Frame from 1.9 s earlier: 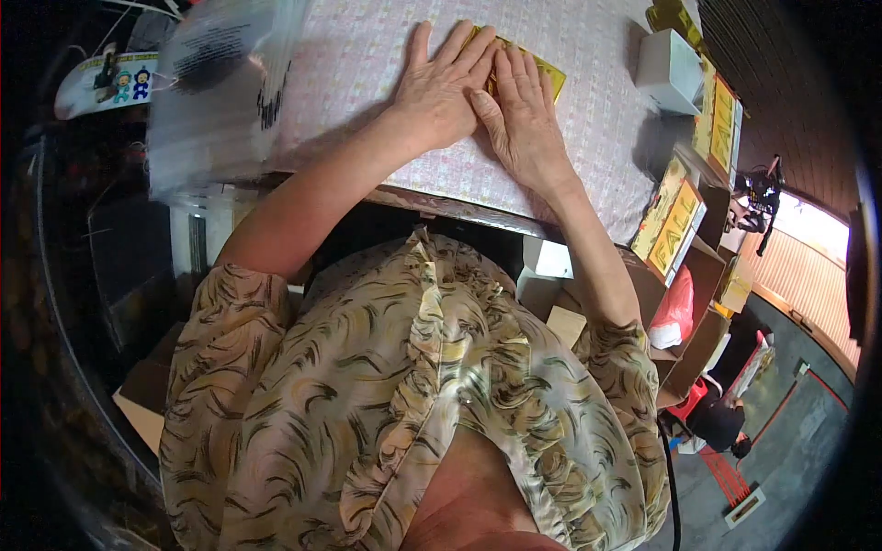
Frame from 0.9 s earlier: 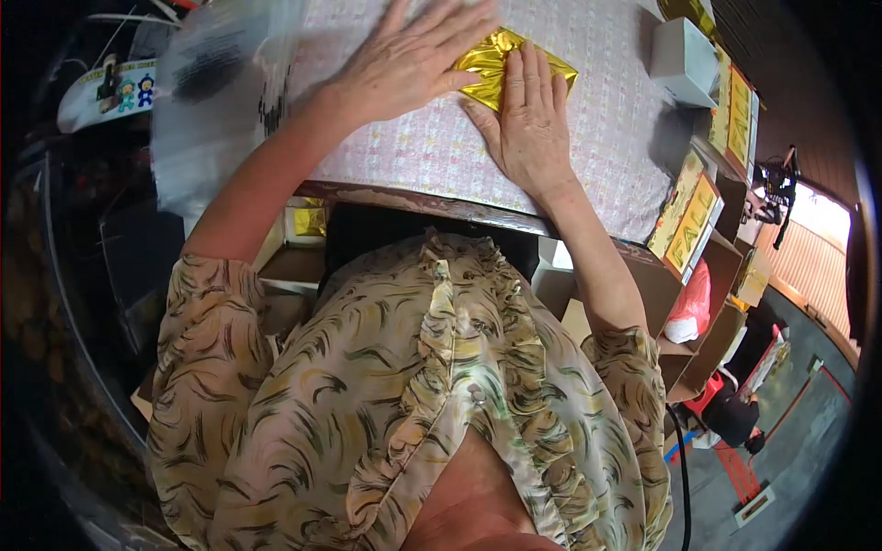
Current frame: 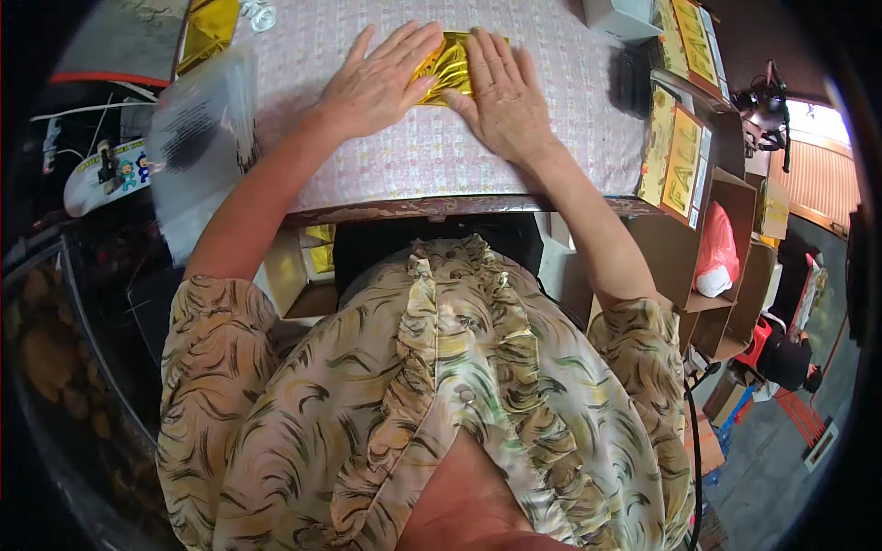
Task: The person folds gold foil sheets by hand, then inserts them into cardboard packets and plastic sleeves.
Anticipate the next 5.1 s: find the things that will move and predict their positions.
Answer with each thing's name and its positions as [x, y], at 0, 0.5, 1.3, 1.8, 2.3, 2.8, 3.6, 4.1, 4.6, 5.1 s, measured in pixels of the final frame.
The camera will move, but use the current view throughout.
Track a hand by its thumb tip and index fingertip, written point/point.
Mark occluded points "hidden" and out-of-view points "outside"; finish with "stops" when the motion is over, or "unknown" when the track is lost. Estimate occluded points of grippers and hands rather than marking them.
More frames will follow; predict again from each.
folded gold foil sheet: [456, 69] [455, 68] [460, 68] [458, 66] [456, 58] [454, 54] [453, 93] [446, 110] [449, 123] [449, 120]
right hand: [444, 94]/[474, 38] [449, 115]/[483, 54] [475, 123]/[516, 68] [459, 112]/[454, 84] [463, 101]/[463, 94] [508, 53]/[495, 50] [495, 83]/[491, 81] [487, 93]/[485, 90] [496, 63]/[485, 65] [502, 73]/[487, 76]

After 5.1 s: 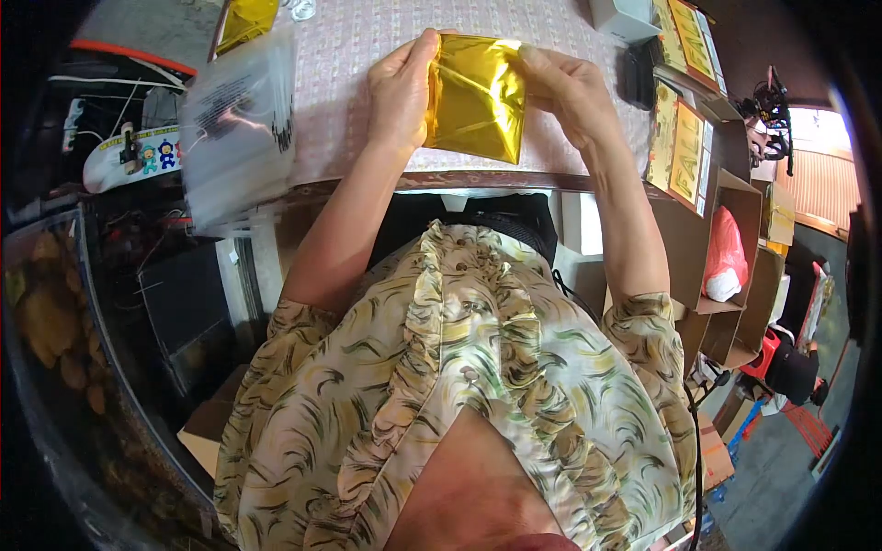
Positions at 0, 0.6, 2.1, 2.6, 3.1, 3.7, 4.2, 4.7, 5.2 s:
folded gold foil sheet: [475, 96] [473, 104] [520, 58] [720, 119] [757, 208] [757, 185] [769, 174] [754, 124] [626, 56]
cardboard backing card printed FALL: [688, 41] [688, 41] [688, 41] [688, 41] [695, 42] [716, 47] [716, 53] [717, 14] [596, 37]
left hand: [430, 33]/[453, 36] [451, 25]/[463, 19] [474, 77]/[485, 85] [618, 91]/[620, 82] [677, 70]/[670, 62] [723, 55]/[718, 56] [725, 49]/[720, 41] unknown
right hand: [521, 56]/[509, 61] [511, 104]/[512, 109] [553, 72]/[550, 75] [727, 154]/[718, 141] [754, 233]/[753, 225] [759, 214]/[757, 205] [770, 210]/[770, 198] [774, 165]/[772, 146] [674, 85]/[665, 81]

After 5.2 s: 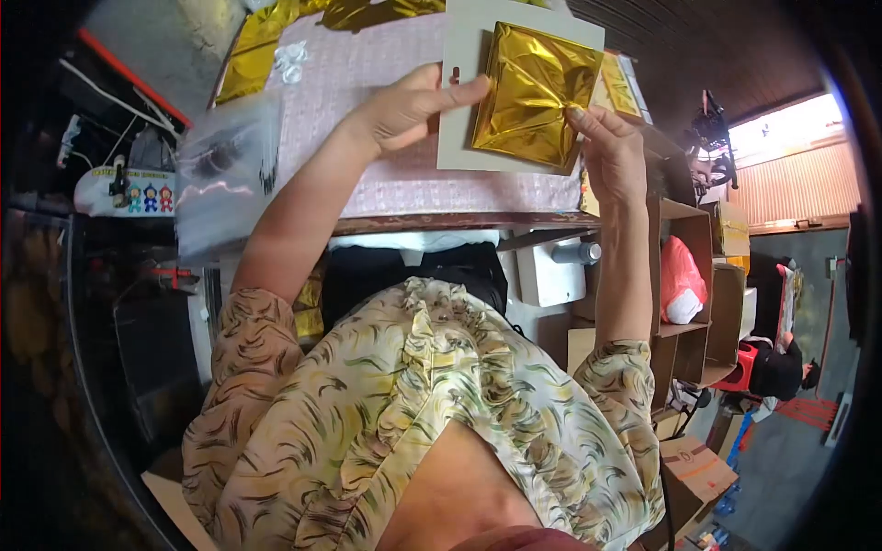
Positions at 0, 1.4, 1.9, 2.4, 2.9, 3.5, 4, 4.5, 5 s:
folded gold foil sheet: [535, 96] [426, 142] [419, 173] [417, 112] stops
cardboard backing card printed FALL: [515, 88] [420, 144] [415, 174] [417, 117] stops
left hand: [475, 69]/[498, 67] [400, 142]/[411, 135] [360, 85]/[359, 64] [399, 109]/[405, 87] [409, 127]/[412, 83] [414, 131]/[412, 80] [435, 130]/[445, 86] stops
right hand: [578, 112]/[571, 111] [469, 144]/[465, 144] [460, 171]/[455, 171] [446, 112]/[448, 119] [431, 131]/[433, 88] [435, 134]/[436, 90] [475, 95]/[472, 70] [562, 50]/[577, 55] [470, 42]/[466, 40]

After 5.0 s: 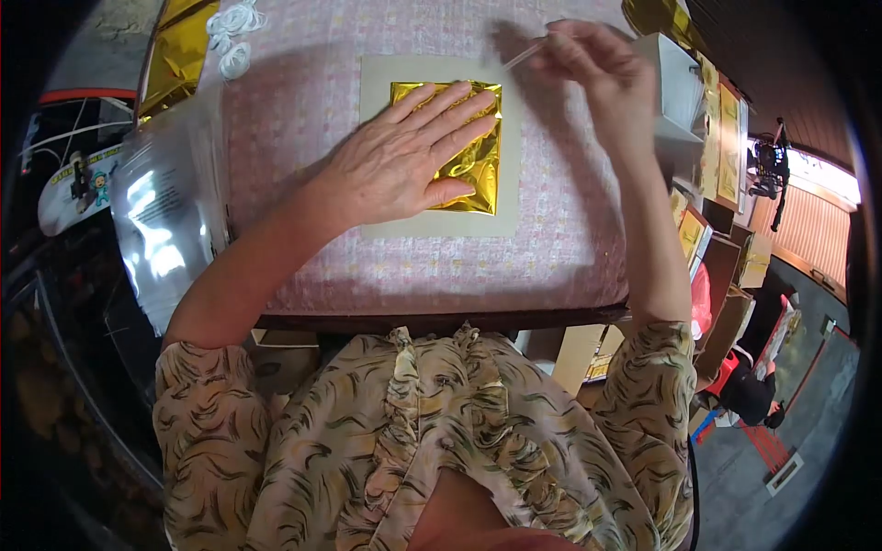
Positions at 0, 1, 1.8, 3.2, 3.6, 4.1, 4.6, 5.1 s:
thin translucent straw: [522, 56] [493, 65] [493, 65] hidden hidden hidden hidden hidden
left hand: [471, 193]/[490, 118] [470, 193]/[490, 121] [472, 188]/[492, 120] [469, 185]/[495, 122] [462, 182]/[493, 122] [465, 187]/[490, 114] [469, 196]/[481, 100] [467, 208]/[480, 100]
right hand: [564, 39]/[554, 27] [514, 37]/[501, 38] [514, 32]/[506, 38] [708, 82]/[714, 70] [548, 125]/[540, 80] [496, 132]/[494, 89] [487, 205]/[502, 86] [522, 154]/[533, 104]

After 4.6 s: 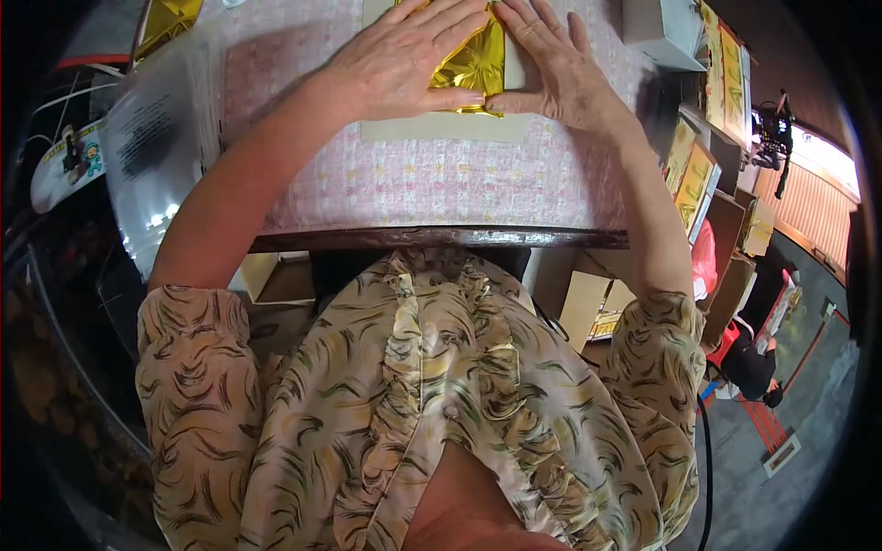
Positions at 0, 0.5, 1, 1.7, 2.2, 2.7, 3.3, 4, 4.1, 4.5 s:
folded gold foil sheet: [455, 58] [452, 56] [453, 53] [482, 67] [494, 116] [470, 155] [452, 187] [418, 212] [419, 199] [502, 120]
cardboard backing card printed FALL: [445, 61] [445, 61] [452, 53] [473, 61] [477, 117] [461, 140] [448, 166] [418, 195] [418, 186] [491, 115]
left hand: [476, 96]/[485, 4] [473, 113]/[484, 9] [474, 123]/[480, 4] [367, 47]/[384, 47] [385, 110]/[404, 84] [369, 99]/[384, 82] [365, 170]/[364, 83] [484, 118]/[477, 81] [460, 65]/[459, 50] [217, 27]/[215, 32]
right hand: [494, 108]/outside [529, 61]/[537, 17] [505, 51]/[508, 62] [543, 85]/[526, 85] [551, 144]/[531, 130] [538, 163]/[522, 149] [523, 191]/[514, 172] [489, 209]/[481, 202] [488, 204]/[480, 199] [553, 143]/[541, 134]

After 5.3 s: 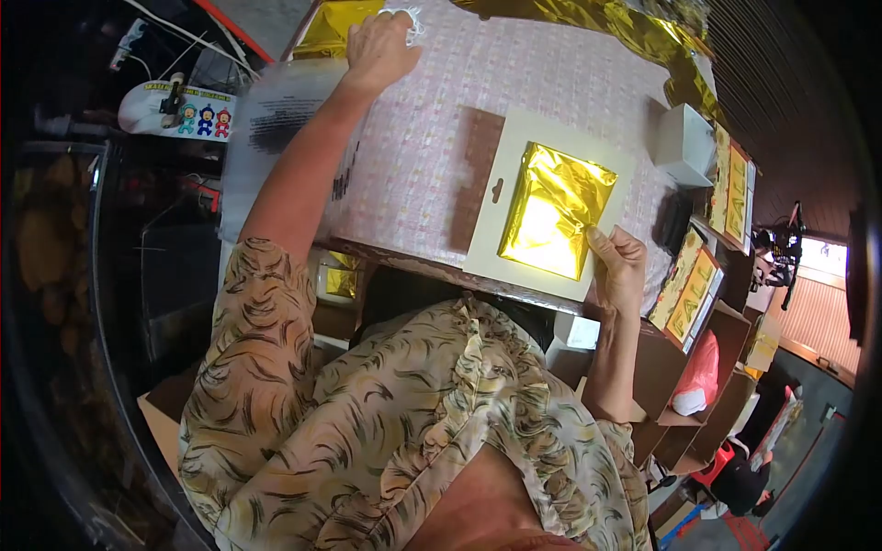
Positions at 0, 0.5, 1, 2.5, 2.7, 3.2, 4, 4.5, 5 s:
folded gold foil sheet: [557, 211] [549, 206] [562, 180] [546, 169] [539, 184] [532, 191] [532, 190] [518, 224] [514, 233]
cardboard backing card printed FALL: [549, 207] [543, 205] [556, 181] [539, 173] [533, 185] [527, 185] [526, 188] [514, 223] [509, 231]
small white ribbon coil: hidden hidden [470, 148] [453, 129] [453, 129] [453, 129] [453, 129] hidden hidden
left hand: [418, 42]/[407, 21] [426, 31]/[420, 23] [492, 165]/[493, 151] [490, 144]/[473, 122] [499, 195]/[502, 171] [493, 212]/[492, 179] [502, 209]/[506, 177] [577, 174]/[577, 152] [565, 182]/[553, 171]
right hand: [592, 233]/[584, 224] [586, 228]/[578, 222] [596, 202]/[589, 199] [585, 189]/[575, 187] [576, 203]/[567, 199] [567, 216]/[558, 203] [570, 210]/[561, 200] [554, 232]/[545, 228] [555, 237]/[546, 235]

